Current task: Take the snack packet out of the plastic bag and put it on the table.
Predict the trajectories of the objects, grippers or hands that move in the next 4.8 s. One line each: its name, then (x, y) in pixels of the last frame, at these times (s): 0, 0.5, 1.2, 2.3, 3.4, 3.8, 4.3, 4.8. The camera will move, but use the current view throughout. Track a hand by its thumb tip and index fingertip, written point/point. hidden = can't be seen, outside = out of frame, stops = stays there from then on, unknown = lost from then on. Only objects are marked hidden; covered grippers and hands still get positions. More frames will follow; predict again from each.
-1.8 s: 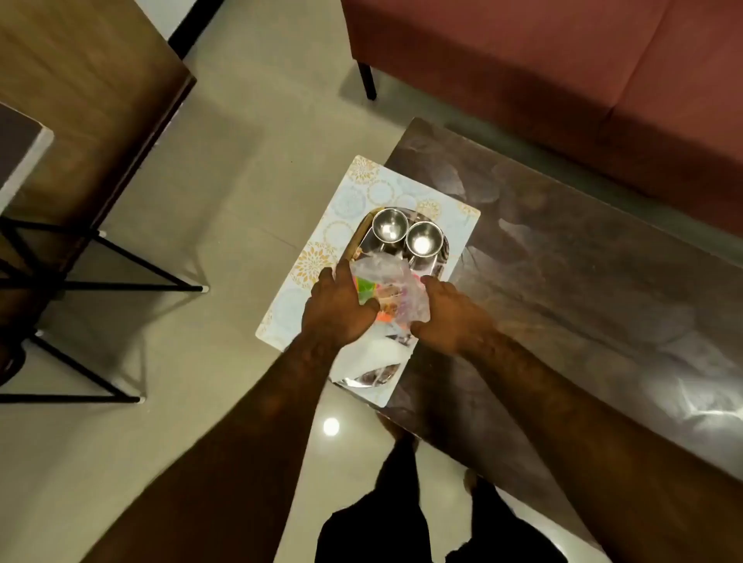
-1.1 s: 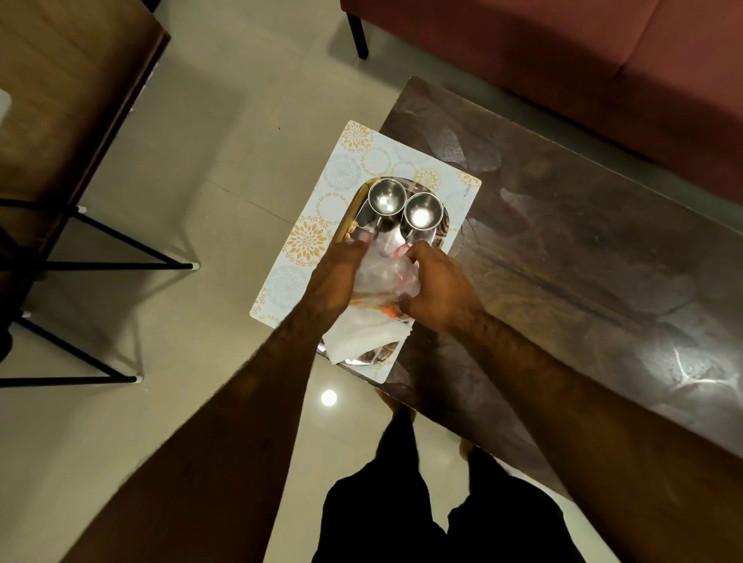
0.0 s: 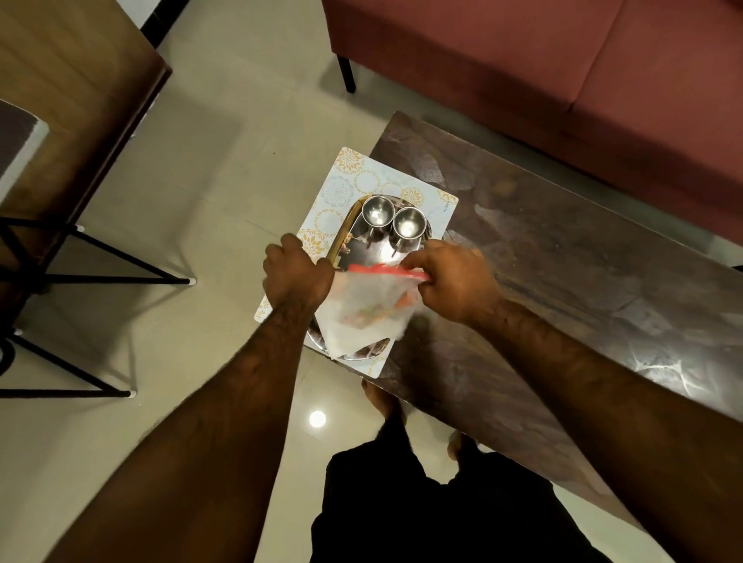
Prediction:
clear zip bag with red seal: (371, 302) (383, 301) (386, 269) (400, 264) (384, 232) (393, 239) (384, 252) (401, 263)
pink snack packet: hidden hidden (372, 278) hidden (504, 288) (452, 309) (435, 309) (443, 319)
orange Kurkure snack packet: hidden hidden (392, 284) hidden (386, 261) (398, 256) (382, 266) (389, 271)
left hand: (320, 260)/(300, 253) (373, 266)/(381, 266) (348, 260)/(357, 229) (349, 284)/(355, 233) (348, 232)/(356, 188) (349, 260)/(358, 208) (348, 272)/(350, 223) (368, 283)/(366, 225)
right hand: (421, 283)/(399, 269) (428, 271)/(412, 266) (431, 292)/(424, 287) (361, 303)/(353, 279) (493, 276)/(498, 268) (446, 304)/(456, 298) (440, 291)/(445, 271) (471, 212)/(438, 211)

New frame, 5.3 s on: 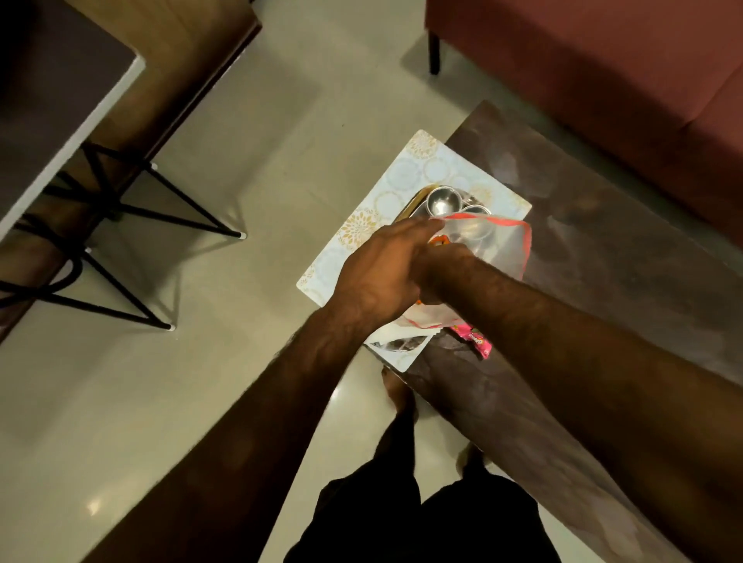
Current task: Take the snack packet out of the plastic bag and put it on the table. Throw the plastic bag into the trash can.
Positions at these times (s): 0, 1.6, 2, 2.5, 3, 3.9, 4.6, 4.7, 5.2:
clear zip bag with red seal: (482, 253) (397, 320) (392, 335) (407, 308) (404, 309) (441, 297) (455, 273) (450, 263) (477, 283)
orange Kurkure snack packet: (439, 244) (424, 301) (441, 244) (501, 308) (482, 308) (473, 279) stops
left hand: (404, 276)/(439, 220) (405, 264)/(403, 261) (393, 291)/(401, 267) (386, 267)/(392, 229) (382, 265)/(389, 230) (439, 214)/(463, 241) (453, 239)/(462, 225) (441, 223)/(456, 226) (505, 239)/(503, 242)
right hand: (424, 279)/(420, 253) (438, 293)/(428, 287) (456, 241)/(447, 216) (532, 309)/(532, 311) (503, 327)/(498, 317) (441, 247)/(427, 246) (459, 256)/(462, 229) (458, 243)/(474, 201) (480, 281)/(488, 275)

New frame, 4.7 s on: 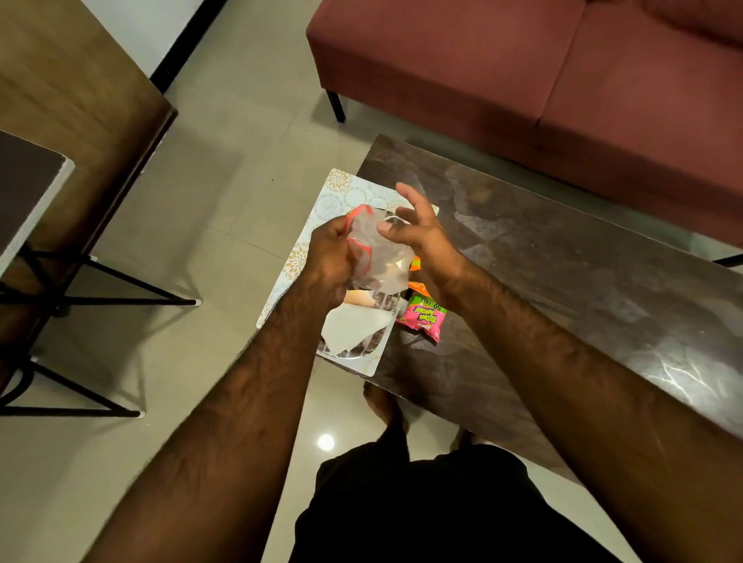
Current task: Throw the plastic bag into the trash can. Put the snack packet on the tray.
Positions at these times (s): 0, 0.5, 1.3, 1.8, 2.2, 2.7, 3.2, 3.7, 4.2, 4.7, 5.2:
clear zip bag with red seal: (376, 250) (401, 261) (651, 377) outside outside outside outside outside hidden hidden hidden
left hand: (361, 220)/(376, 221) (409, 219)/(413, 224) (660, 316)/(668, 349) outside outside outside outside outside outside (662, 370)/(642, 325) (468, 339)/(453, 317)
right hand: (376, 231)/(382, 197) (406, 260)/(410, 253) (664, 353)/(659, 332) outside outside outside outside outside outside (674, 377)/(673, 331) (481, 335)/(472, 300)

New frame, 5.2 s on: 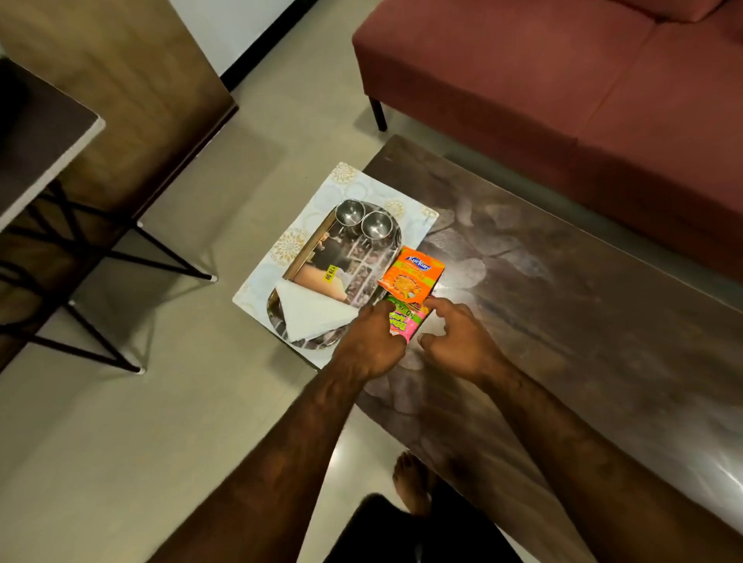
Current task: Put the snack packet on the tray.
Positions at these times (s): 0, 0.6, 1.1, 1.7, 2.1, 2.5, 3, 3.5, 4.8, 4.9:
pink snack packet: (406, 318) (406, 318) (406, 318) (400, 308) (406, 313) (398, 307) (354, 282) (350, 284) (406, 319) (410, 323)
orange Kurkure snack packet: (411, 275) (412, 269) (402, 273) (310, 259) (317, 254) (303, 244) (303, 244) (303, 244) (358, 268) (363, 272)
steel tray with cups and napkin: (336, 274) (336, 274) (336, 274) (336, 274) (336, 274) (336, 274) (336, 274) (335, 272) (390, 304) (394, 308)
left hand: (404, 338)/(398, 315) (383, 285)/(387, 278) (386, 272)/(382, 281) (308, 262)/(307, 255) (308, 256)/(298, 241) (378, 285)/(374, 280) (339, 262)/(338, 259) (305, 255)/(297, 247) (357, 285)/(358, 279) (362, 290)/(362, 283)
right hand: (421, 338)/(423, 302) (413, 279)/(429, 265) (408, 297)/(407, 278) (395, 309)/(420, 296) (392, 300)/(432, 302) (382, 295)/(412, 296) (358, 284)/(382, 272) (353, 278)/(378, 282) (408, 316)/(414, 313) (413, 322)/(419, 318)

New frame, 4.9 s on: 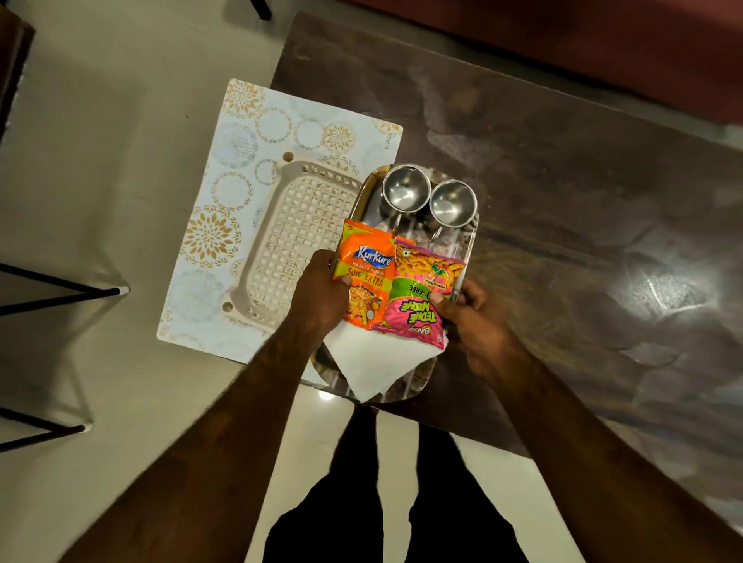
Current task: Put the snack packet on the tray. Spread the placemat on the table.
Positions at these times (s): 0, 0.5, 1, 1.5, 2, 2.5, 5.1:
pink snack packet: (419, 293) (386, 292) (331, 263) (323, 264) (313, 275) (307, 270) (298, 274)
orange Kurkure snack packet: (365, 273) (328, 275) (262, 244) (247, 244) (235, 257) (223, 262) (231, 287)
steel tray with cups and napkin: (396, 283) (360, 278) (307, 250) (299, 252) (287, 258) (277, 261) (273, 279)
white floral placemat: (282, 232) (282, 232) (282, 232) (282, 232) (282, 232) (282, 232) (483, 121)
left hand: (346, 274)/(341, 263) (309, 276)/(304, 262) (257, 252)/(251, 238) (260, 217)/(273, 234) (247, 222)/(261, 239) (230, 216)/(241, 226) (216, 241)/(201, 240)
right hand: (432, 299)/(434, 287) (398, 290)/(402, 274) (340, 265)/(350, 246) (328, 266)/(342, 244) (320, 279)/(337, 254) (343, 237)/(340, 239) (556, 183)/(564, 166)

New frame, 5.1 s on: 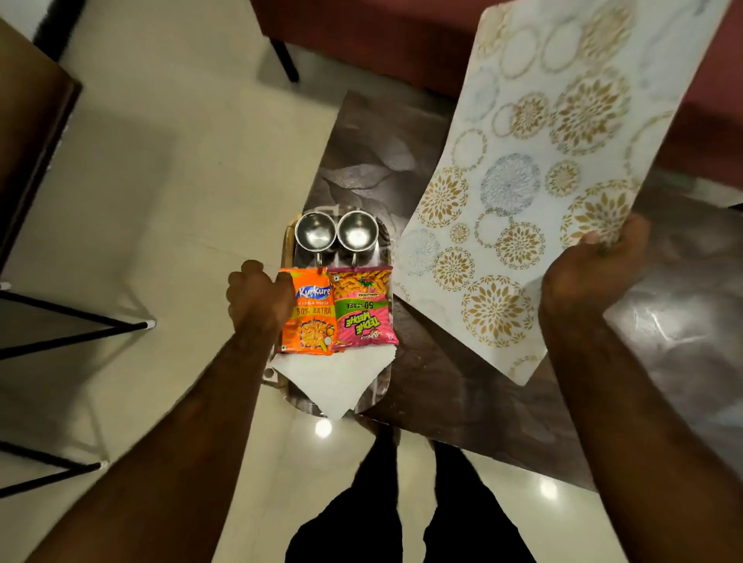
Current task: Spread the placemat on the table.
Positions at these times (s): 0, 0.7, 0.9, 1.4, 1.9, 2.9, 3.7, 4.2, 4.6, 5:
white floral placemat: (536, 180) (727, 107) outside outside outside (726, 334) (720, 329) (709, 323) (713, 327) (718, 332)
left hand: (282, 272)/(263, 270) (503, 331)/(484, 335) (499, 339)/(474, 295) (497, 396)/(487, 345) (616, 386)/(607, 349) (603, 329)/(577, 295) (625, 363)/(630, 299) (618, 359)/(624, 295) (624, 363)/(627, 300) (627, 353)/(625, 294)
right hand: (602, 234)/(606, 220) outside outside outside outside outside (724, 378)/outside (712, 374)/outside (722, 382)/outside (715, 370)/outside

